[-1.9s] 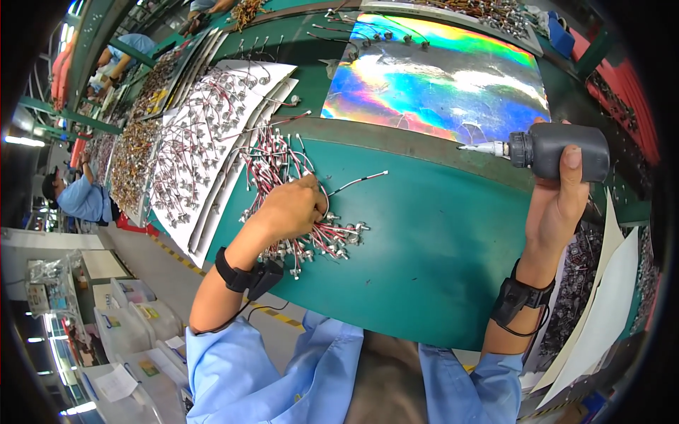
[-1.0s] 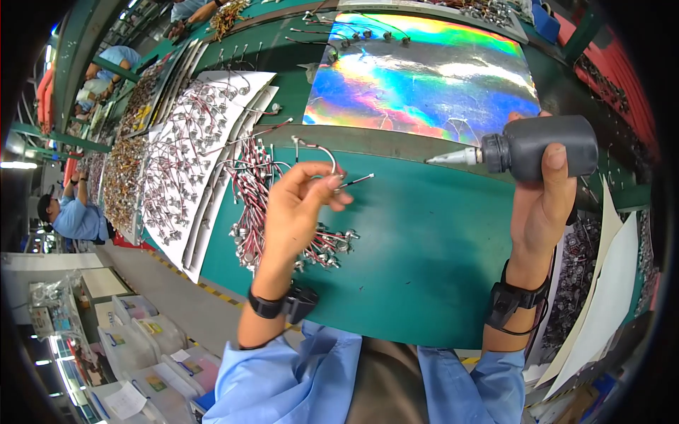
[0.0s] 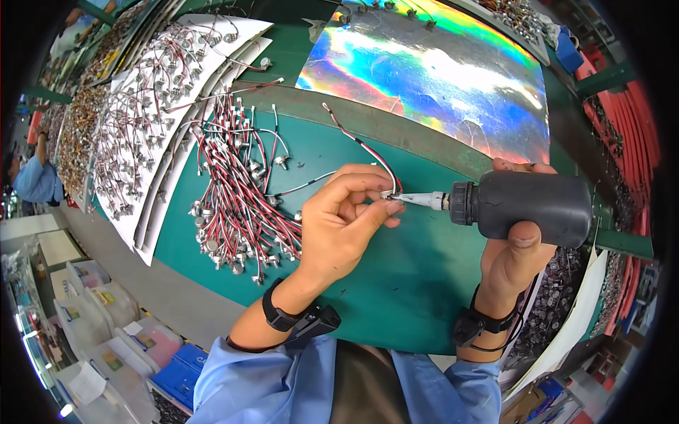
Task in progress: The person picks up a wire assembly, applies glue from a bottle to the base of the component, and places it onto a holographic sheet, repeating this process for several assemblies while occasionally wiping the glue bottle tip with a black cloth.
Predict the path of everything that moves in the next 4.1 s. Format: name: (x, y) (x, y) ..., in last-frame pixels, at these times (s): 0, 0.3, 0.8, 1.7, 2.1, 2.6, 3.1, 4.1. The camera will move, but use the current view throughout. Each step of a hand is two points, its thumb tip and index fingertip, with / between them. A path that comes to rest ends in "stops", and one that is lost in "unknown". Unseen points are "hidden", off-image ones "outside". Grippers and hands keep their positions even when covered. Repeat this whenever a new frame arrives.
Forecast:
dark gray glue bottle: (520, 207) (523, 209) (521, 209) (527, 205) (521, 209) (543, 195) (589, 197) (589, 198)
red and white wire assembly: (365, 148) (365, 148) (365, 147) (364, 145) (361, 145) (360, 143) outside hidden
left hand: (388, 205)/(389, 185) (388, 205)/(389, 185) (388, 203)/(385, 187) (385, 204)/(387, 186) (384, 204)/(385, 187) (379, 201)/(379, 184) (331, 10)/(321, 10) (284, 155)/(279, 147)
right hand: (529, 238)/(535, 155) (524, 240)/(537, 159) (521, 237)/(537, 158) (521, 230)/(543, 162) (508, 238)/(537, 164) (530, 208)/(559, 161) (598, 199)/(599, 177) (605, 204)/(603, 173)

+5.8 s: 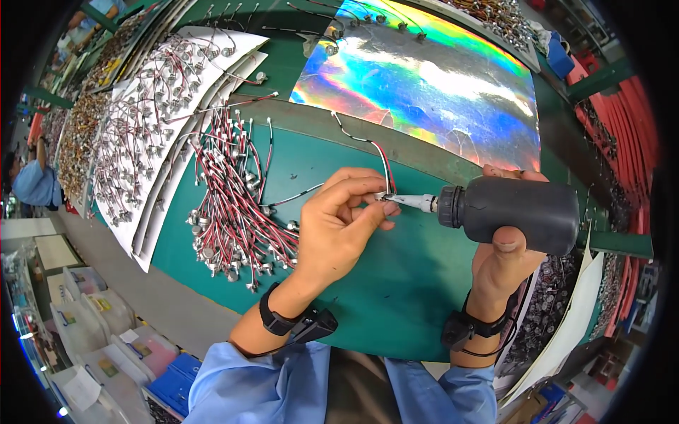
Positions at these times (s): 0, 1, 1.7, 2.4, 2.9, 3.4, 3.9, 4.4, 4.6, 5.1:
dark gray glue bottle: (507, 212) (513, 213) (513, 214) (577, 199) (587, 206) (586, 207) (570, 189) (554, 185) (551, 184) (560, 190)
red and white wire assembly: (373, 145) (380, 145) (381, 146) outside (419, 20) (412, 19) hidden hidden hidden hidden
left hand: (383, 204)/(386, 186) (385, 206)/(388, 189) (385, 206)/(388, 190) (361, 15)/(352, 5) (420, 31)/(414, 27) (397, 3)/(392, 1) (262, 185)/(258, 173) (266, 206)/(260, 197) (248, 178)/(238, 172) (234, 144)/(225, 145)
right hand: (504, 237)/(525, 166) (504, 241)/(533, 169) (507, 240)/(534, 172) (586, 202)/(587, 181) (599, 210)/(596, 193) (601, 211)/(599, 192) (589, 194)/(583, 167) (574, 189)/(564, 159) (570, 188)/(559, 156) (578, 195)/(567, 158)

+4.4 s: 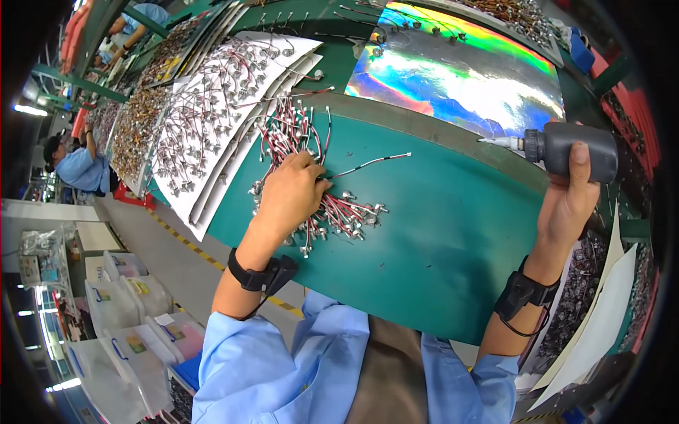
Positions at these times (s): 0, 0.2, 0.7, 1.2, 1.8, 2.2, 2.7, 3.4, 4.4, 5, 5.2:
dark gray glue bottle: (568, 149) (564, 148) (571, 151) (568, 160) (521, 156) (514, 156) (512, 158) (516, 159) (517, 159) (550, 149) (585, 163)
red and white wire assembly: hidden hidden (290, 116) (402, 113) (402, 126) (404, 126) (404, 126) (404, 126) (406, 127) (393, 121) (377, 43)
left hand: (325, 178)/(320, 171) (310, 155)/(301, 150) (297, 128)/(289, 129) (392, 144)/(396, 134) (409, 171)/(414, 159) (411, 175)/(416, 161) (411, 174)/(416, 162) (409, 172)/(416, 160) (409, 168)/(415, 159) (397, 156)/(402, 144) (384, 71)/(381, 64)
right hand: (582, 147)/(575, 128) (578, 145)/(570, 126) (585, 149)/(576, 126) (584, 162)/(576, 131) (527, 162)/(534, 126) (516, 165)/(530, 127) (512, 166)/(527, 127) (512, 166)/(532, 129) (505, 172)/(531, 133) (533, 146)/(561, 128) (582, 153)/(596, 148)

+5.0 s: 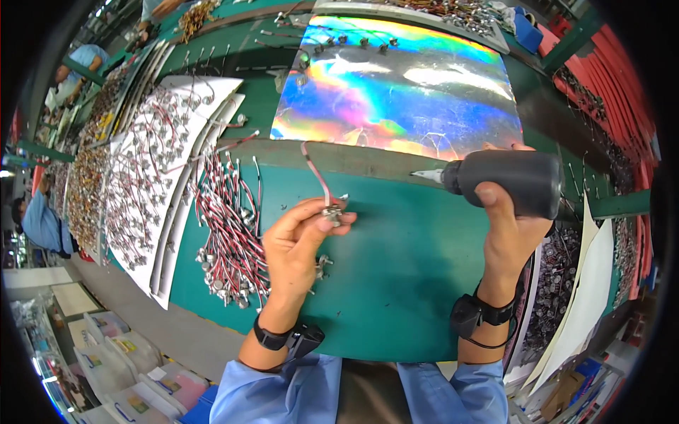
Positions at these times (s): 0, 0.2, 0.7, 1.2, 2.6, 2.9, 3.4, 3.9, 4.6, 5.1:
dark gray glue bottle: (503, 181) (547, 178) (568, 180) (566, 182) (486, 216) (493, 218) (500, 233) (486, 257) (479, 265) (482, 268)
red and white wire assembly: (317, 175) (284, 89) (383, 26) (378, 34) hidden hidden hidden hidden hidden hidden
red and white wire assembly: hidden hidden hidden hidden (249, 233) (174, 198) (372, 183) (344, 205) (344, 216) (348, 215)
left hand: (326, 217)/(331, 200) (295, 125)/(293, 112) (390, 38)/(382, 37) (378, 28)/(366, 29) (255, 237)/(253, 225) (159, 215)/(150, 186) (361, 236)/(361, 220) (376, 251)/(379, 237) (381, 256)/(384, 243) (384, 256)/(385, 243)
right hand: (481, 186)/(515, 148) (543, 172)/(559, 153) (574, 177)/(575, 164) (580, 182)/(575, 164) (507, 214)/(494, 195) (512, 217)/(499, 196) (521, 241)/(509, 208) (490, 282)/(499, 222) (477, 293)/(498, 230) (473, 305)/(502, 238)

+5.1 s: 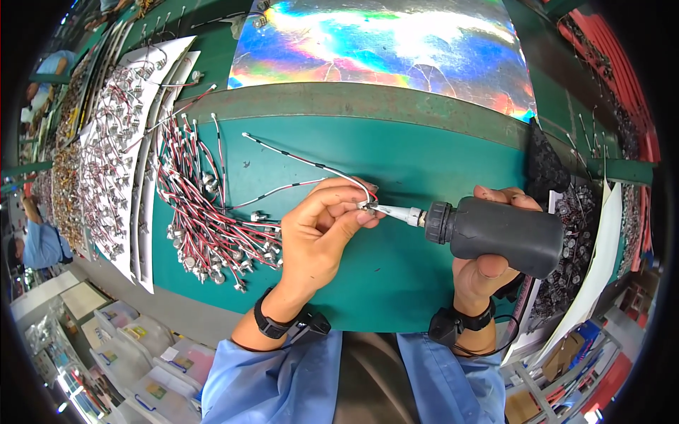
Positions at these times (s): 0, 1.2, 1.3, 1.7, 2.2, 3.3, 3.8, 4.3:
dark gray glue bottle: (494, 232) (495, 230) (496, 224) (529, 194) (529, 187) (525, 172) (516, 175) (513, 173)
red and white wire assembly: (315, 164) (314, 159) (313, 157) (287, 134) outside hidden hidden hidden
left hand: (366, 213)/(366, 196) (363, 211)/(364, 196) (360, 210)/(363, 194) (315, 171)/(311, 150) (267, 1)/outside (211, 211)/(211, 202) (219, 186)/(204, 183) (208, 187)/(195, 169)
right hand: (483, 284)/(519, 192) (482, 270)/(521, 189) (483, 258)/(523, 185) (535, 201)/(544, 171) (534, 190)/(540, 168) (543, 172)/(526, 153) (532, 171)/(515, 153) (528, 171)/(513, 152)

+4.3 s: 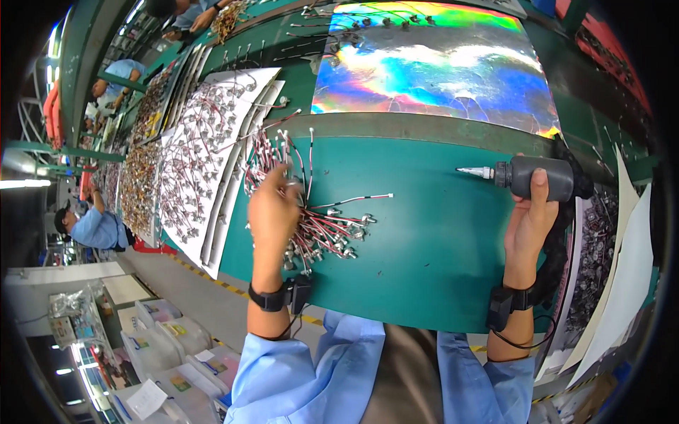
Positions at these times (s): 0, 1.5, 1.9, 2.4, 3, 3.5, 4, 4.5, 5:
dark gray glue bottle: (534, 177) (517, 201) (511, 206) (508, 208) (509, 209) (511, 209) (510, 207) (536, 194) (543, 189)
red and white wire assembly: hidden (386, 151) (386, 158) (388, 159) (388, 158) (389, 157) (390, 156) (384, 150) (327, 18)
left hand: (293, 187)/(284, 171) (409, 205)/(408, 188) (413, 210)/(413, 195) stops
right hand: (542, 171)/(534, 161) (525, 215)/(526, 170) (515, 230)/(523, 175) (508, 236)/(522, 179) (508, 231)/(525, 179) (507, 230)/(528, 178) (502, 225)/(527, 178) (543, 200)/(549, 171) (555, 189)/(549, 175)

